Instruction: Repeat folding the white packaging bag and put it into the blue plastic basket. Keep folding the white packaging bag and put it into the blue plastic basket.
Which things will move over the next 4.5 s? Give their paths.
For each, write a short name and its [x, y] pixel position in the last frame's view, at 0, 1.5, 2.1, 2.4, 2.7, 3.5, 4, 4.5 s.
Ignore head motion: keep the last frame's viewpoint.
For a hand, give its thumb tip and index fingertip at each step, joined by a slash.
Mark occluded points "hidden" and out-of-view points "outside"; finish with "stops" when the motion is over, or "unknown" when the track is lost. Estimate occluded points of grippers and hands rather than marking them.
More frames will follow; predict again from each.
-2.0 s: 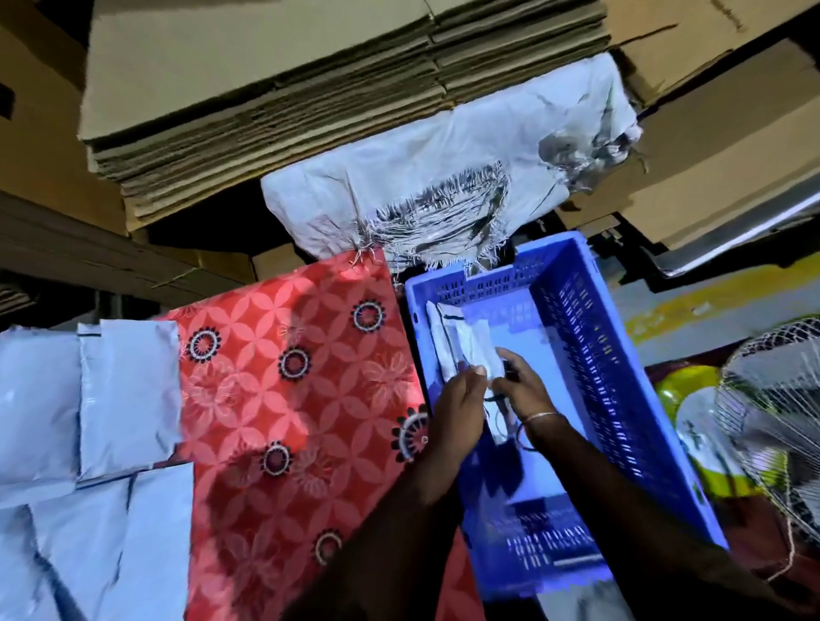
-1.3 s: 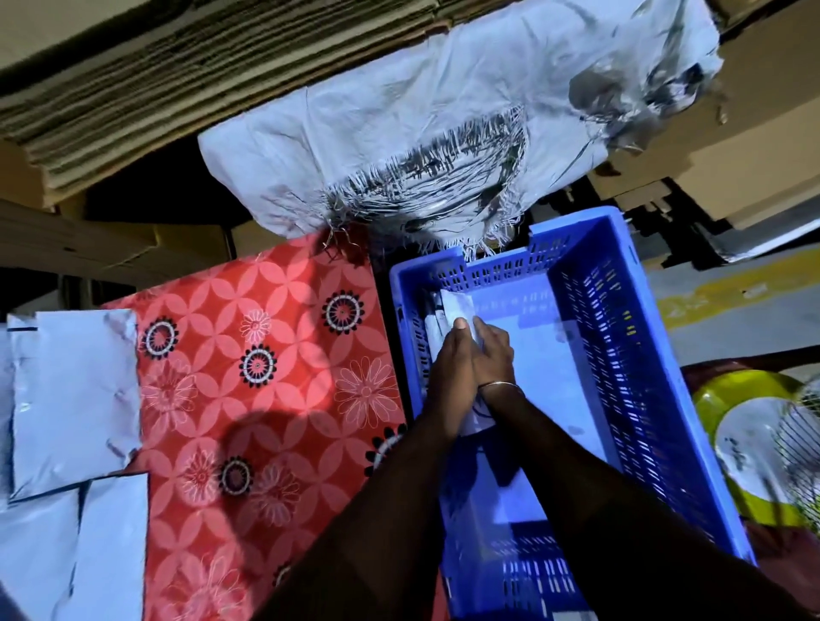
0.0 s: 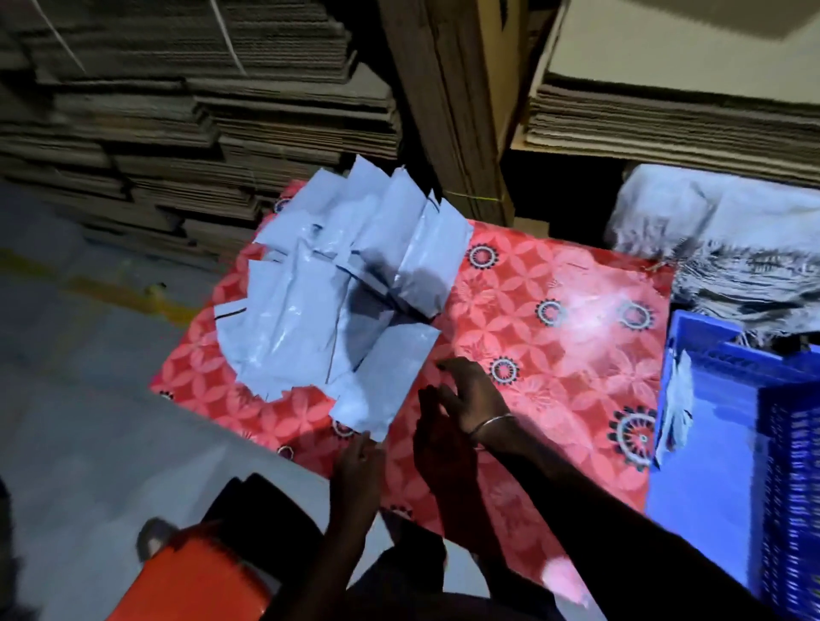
white packaging bag: [386, 378] [542, 400] [540, 397] [535, 401] [536, 407] [540, 407] [535, 406] [552, 364]
left hand: [384, 442]/[384, 437] [507, 410]/[489, 392] [542, 404]/[537, 375] [523, 405]/[530, 376] [521, 410]/[530, 374] [511, 410]/[506, 366] [509, 410]/[521, 361] [505, 355]/[524, 352]
right hand: [439, 387]/[439, 371] [573, 460]/[594, 437] [553, 412]/[559, 384] [540, 407]/[544, 377] [540, 408]/[546, 375] [577, 428]/[615, 397] [585, 426]/[587, 387] [602, 376]/[612, 370]

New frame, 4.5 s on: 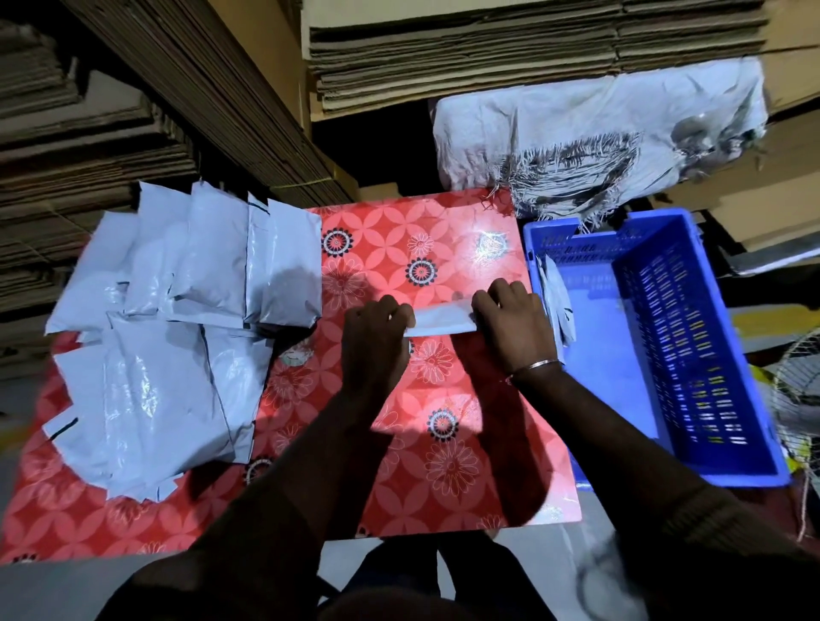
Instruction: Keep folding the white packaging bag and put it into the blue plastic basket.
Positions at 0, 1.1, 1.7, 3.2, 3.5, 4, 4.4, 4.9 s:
white packaging bag: [443, 319] [449, 352] [450, 350] [457, 368] [470, 362] [583, 322] [562, 307] [556, 303]
left hand: [388, 335]/[404, 324] [434, 350]/[427, 314] [434, 349]/[426, 313] [433, 357]/[425, 337] [461, 358]/[453, 357] [601, 317]/[590, 305] [585, 305]/[574, 290] [578, 286]/[567, 286]
right hand: [480, 317]/[486, 307] [450, 344]/[452, 310] [451, 340]/[454, 306] [474, 398]/[481, 395] [507, 366]/[511, 352] [616, 307]/[607, 302] [586, 296]/[582, 293] [573, 298]/[570, 302]

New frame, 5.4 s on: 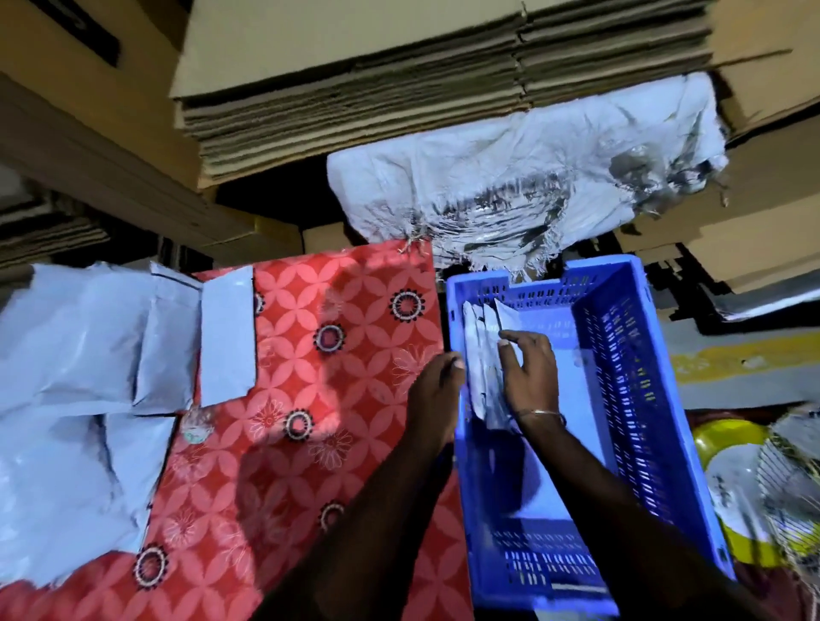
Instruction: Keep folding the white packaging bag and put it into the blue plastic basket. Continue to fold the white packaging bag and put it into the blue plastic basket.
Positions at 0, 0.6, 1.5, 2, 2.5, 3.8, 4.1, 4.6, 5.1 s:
white packaging bag: [228, 335] [236, 336] [304, 458] [307, 456] [307, 455] [311, 454] [306, 464] [320, 453] [326, 452]
left hand: [462, 365]/[467, 363] [249, 377]/[239, 365] [251, 485]/[260, 455] [269, 484]/[274, 441] [273, 484]/[277, 440] [256, 481]/[253, 430] [253, 488]/[244, 459] [254, 521]/[266, 488] [276, 477]/[282, 432]
right hand: [505, 344]/[498, 338] [290, 408]/[275, 401] [287, 497]/[300, 447] [275, 490]/[289, 441] [277, 488]/[293, 436] [325, 466]/[325, 429] [323, 470]/[328, 439] [332, 516]/[339, 503] [297, 475]/[313, 430]

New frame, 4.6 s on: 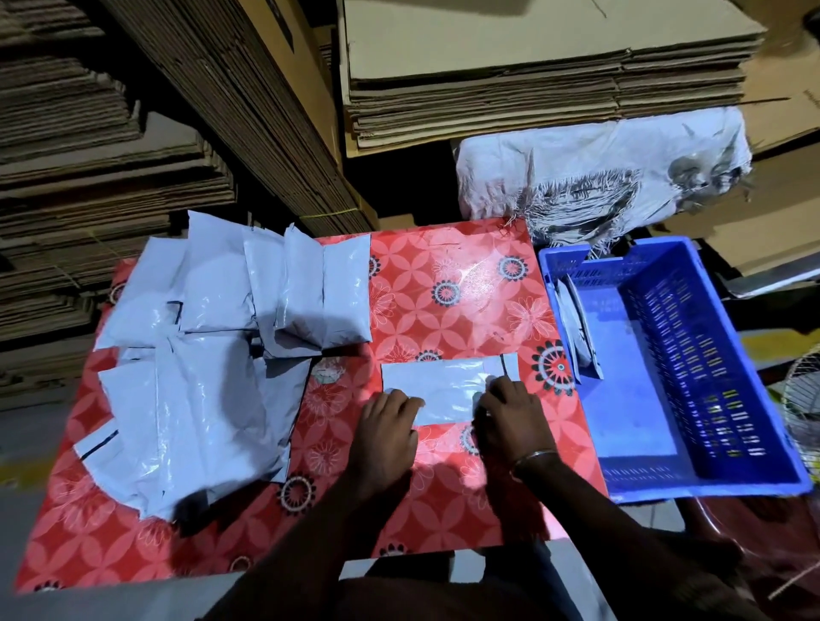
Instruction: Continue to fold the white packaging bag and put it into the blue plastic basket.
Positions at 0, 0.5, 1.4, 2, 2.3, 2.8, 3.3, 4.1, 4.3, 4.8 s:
white packaging bag: [448, 389] [449, 391] [449, 391] [448, 392] [449, 397] [467, 396] [477, 408] [638, 366] [632, 364] [591, 322]
left hand: [412, 437]/[420, 409] [433, 397]/[427, 364] [434, 402]/[424, 366] [418, 416]/[400, 373] [412, 408]/[399, 378] [433, 404]/[426, 367] [466, 399]/[449, 395] [650, 369]/[639, 354] [637, 367]/[631, 365] [614, 324]/[601, 319]
right hand: [485, 429]/[488, 419] [448, 397]/[449, 365] [447, 395]/[449, 360] [483, 403]/[496, 361] [490, 403]/[505, 364] [474, 415]/[480, 423] [503, 412]/[511, 389] [651, 362]/[660, 339] [641, 363]/[649, 335] [605, 320]/[600, 294]

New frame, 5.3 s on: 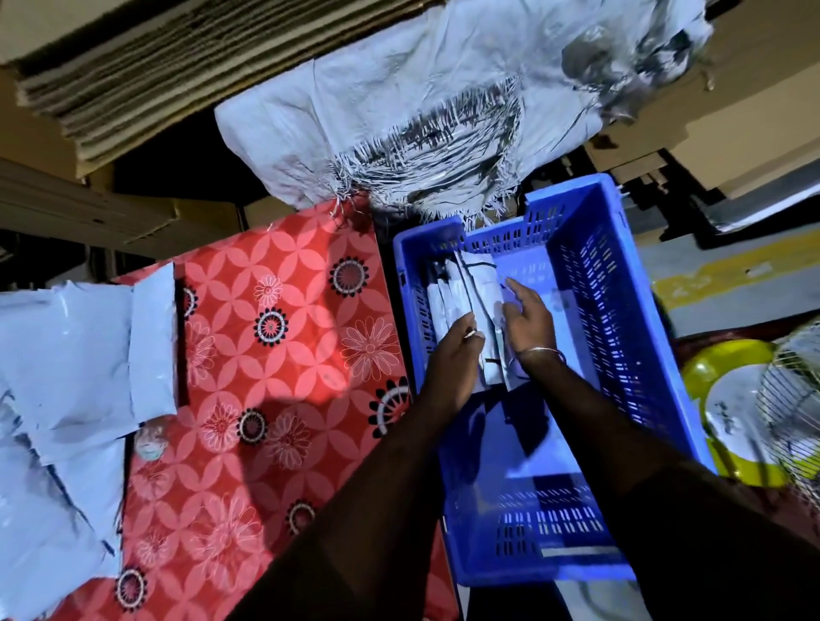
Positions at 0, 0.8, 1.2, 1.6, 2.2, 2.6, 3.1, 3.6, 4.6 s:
white packaging bag: [154, 344] [154, 344] [154, 344] [156, 347] [280, 455] [278, 501] [293, 487] [297, 481] [298, 478]
left hand: [483, 335]/[473, 318] [233, 473]/[242, 452] [147, 449]/[161, 435] [130, 436]/[155, 408] [214, 483]/[216, 454] [201, 524]/[207, 499] [254, 510]/[256, 456] [243, 519]/[264, 447] [253, 515]/[261, 447]
right hand: [507, 308]/[506, 286] [268, 445]/[254, 437] [165, 372]/[177, 383] [167, 333]/[181, 346] [272, 483]/[287, 505] [280, 545]/[266, 580] [279, 497]/[283, 445] [287, 484]/[293, 433] [296, 480]/[298, 432]

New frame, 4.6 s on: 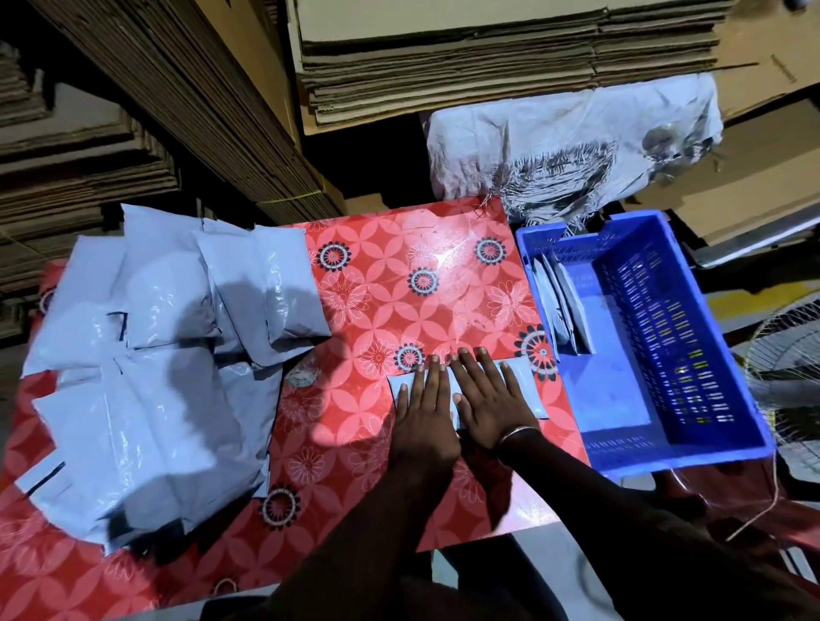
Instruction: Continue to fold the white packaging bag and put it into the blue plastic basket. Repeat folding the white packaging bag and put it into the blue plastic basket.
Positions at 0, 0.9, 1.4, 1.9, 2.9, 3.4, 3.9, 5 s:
white packaging bag: [465, 394] [475, 396] [465, 405] [474, 387] [468, 382] [466, 378] [463, 383] [500, 407]
left hand: [451, 410]/[441, 365] [440, 404]/[434, 377] [441, 423]/[426, 383] [451, 432]/[447, 413] [448, 385]/[440, 348] [449, 381]/[439, 346] [448, 387]/[442, 349] [488, 430]/[480, 407]
right hand: [462, 397]/[459, 361] [508, 411]/[512, 368] [507, 413]/[499, 374] [509, 417]/[511, 399] [464, 388]/[463, 353] [464, 382]/[462, 347] [465, 383]/[461, 347] [511, 395]/[523, 380]

